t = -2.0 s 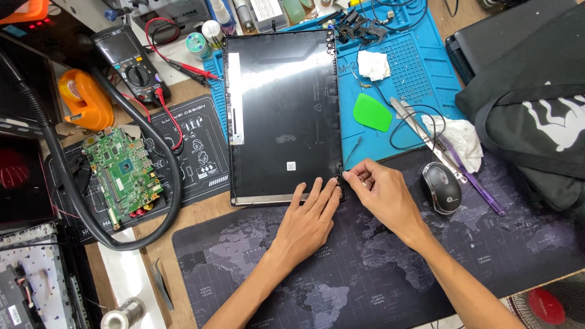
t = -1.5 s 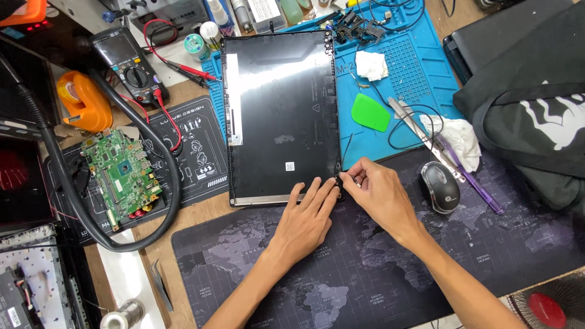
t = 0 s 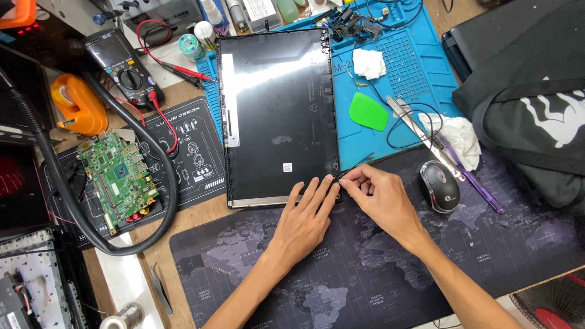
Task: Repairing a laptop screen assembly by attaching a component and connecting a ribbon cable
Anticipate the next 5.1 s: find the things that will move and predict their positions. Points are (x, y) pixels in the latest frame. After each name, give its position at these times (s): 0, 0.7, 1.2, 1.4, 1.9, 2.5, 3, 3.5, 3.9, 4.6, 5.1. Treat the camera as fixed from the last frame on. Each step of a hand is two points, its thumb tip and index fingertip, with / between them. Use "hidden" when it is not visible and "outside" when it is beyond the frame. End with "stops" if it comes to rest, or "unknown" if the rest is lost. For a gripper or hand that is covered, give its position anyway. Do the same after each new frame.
thin black display cable with connectors: (345, 173) (343, 173) (340, 174) (341, 172) (341, 170) (341, 168) (339, 165) (340, 163) stops
left hand: (324, 210)/(339, 186) (329, 206)/(340, 181) (328, 206)/(338, 182) (327, 208)/(338, 181) (329, 207)/(340, 182) (330, 203)/(339, 181) stops
right hand: (345, 185)/(343, 183) (351, 169)/(346, 159) (344, 173)/(349, 168) (342, 174)/(349, 170) (347, 160)/(348, 154) (345, 167)/(348, 161) (343, 163)/(344, 157) (345, 155)/(347, 152) (342, 155)/(343, 148) (341, 153)/(332, 132) (339, 157)/(334, 131)

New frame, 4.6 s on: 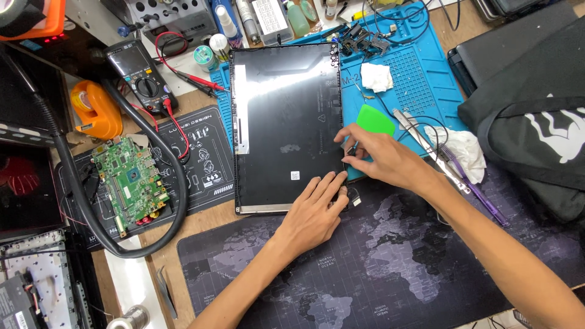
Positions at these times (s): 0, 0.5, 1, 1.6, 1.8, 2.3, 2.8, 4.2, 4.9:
left hand: (338, 208)/(346, 192) (336, 209)/(345, 192) (337, 207)/(345, 190) (338, 208)/(344, 192) (338, 208)/(344, 191) (335, 206)/(345, 189) (334, 200)/(350, 170) (320, 206)/(341, 192) (319, 215)/(337, 199)
right hand: (348, 164)/(339, 143) (345, 167)/(341, 141) (346, 170)/(341, 141) (348, 152)/(341, 139) (347, 153)/(343, 145) (343, 154)/(340, 143) (344, 155)/(343, 134) (344, 209)/(340, 193) (348, 206)/(342, 194)

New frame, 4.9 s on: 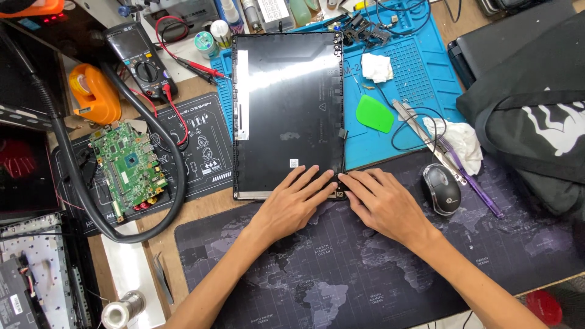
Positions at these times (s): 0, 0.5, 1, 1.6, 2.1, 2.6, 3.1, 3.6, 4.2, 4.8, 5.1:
right hand: (347, 192)/(341, 180) (353, 195)/(344, 181) (358, 188)/(349, 182) (358, 185)/(348, 181) (352, 192)/(342, 184) (349, 199)/(337, 193) (353, 199)/(344, 190) (355, 195)/(350, 185) (345, 199)/(337, 183) (356, 191)/(354, 178) (351, 189)/(348, 182)

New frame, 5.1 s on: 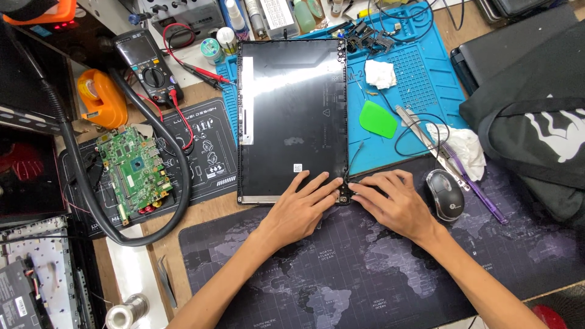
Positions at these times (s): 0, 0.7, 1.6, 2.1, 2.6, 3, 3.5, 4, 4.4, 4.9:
left hand: (323, 208)/(337, 196) (324, 206)/(338, 196) (331, 204)/(348, 189) (334, 204)/(349, 188) (333, 204)/(350, 189) (337, 203)/(352, 187) (333, 203)/(351, 184) (337, 203)/(350, 186) stops
right hand: (355, 194)/(352, 186) (355, 193)/(350, 185) (366, 185)/(357, 178) (351, 174)/(352, 170) (352, 175)/(356, 173) (356, 175)/(355, 172) (359, 171)/(355, 173) (356, 171)/(355, 173) (349, 172)/(354, 168) (349, 168)/(352, 163)

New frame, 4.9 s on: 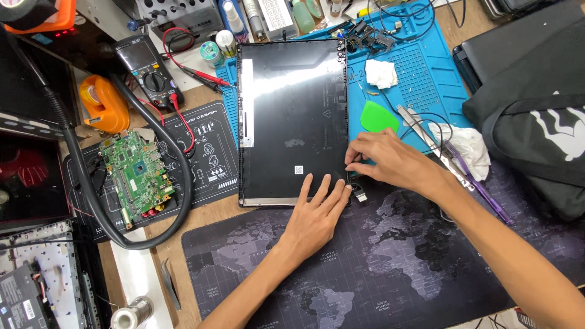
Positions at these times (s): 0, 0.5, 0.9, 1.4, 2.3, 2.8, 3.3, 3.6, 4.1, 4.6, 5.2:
left hand: (338, 204)/(351, 187) (338, 205)/(350, 188) (337, 205)/(350, 187) (333, 206)/(349, 188) (337, 206)/(350, 189) (335, 207)/(349, 188) (320, 212)/(341, 191) stops
right hand: (350, 171)/(352, 165) (349, 159)/(346, 152) (349, 159)/(347, 150) (351, 167)/(343, 160) (349, 165)/(343, 157) (348, 170)/(343, 156) (344, 180)/(341, 156) stops

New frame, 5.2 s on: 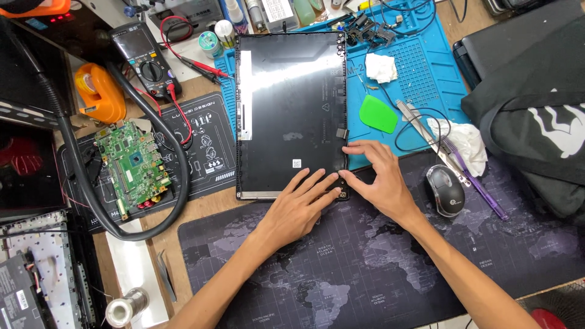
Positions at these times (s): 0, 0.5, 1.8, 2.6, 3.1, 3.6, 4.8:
thin black display cable with connectors: (347, 160) (347, 162) (343, 169) (346, 167) (348, 165) (349, 166) (347, 184)
left hand: (321, 205)/(340, 189) (324, 205)/(340, 195) (323, 204)/(338, 192) (322, 209)/(340, 192) (323, 209)/(341, 192) (322, 212)/(339, 195) (328, 230)/(341, 213)
right hand: (342, 172)/(341, 150) (350, 162)/(344, 149) (368, 185)/(360, 182) (360, 187)/(348, 180) (360, 188)/(348, 181) (344, 178)/(349, 180) outside

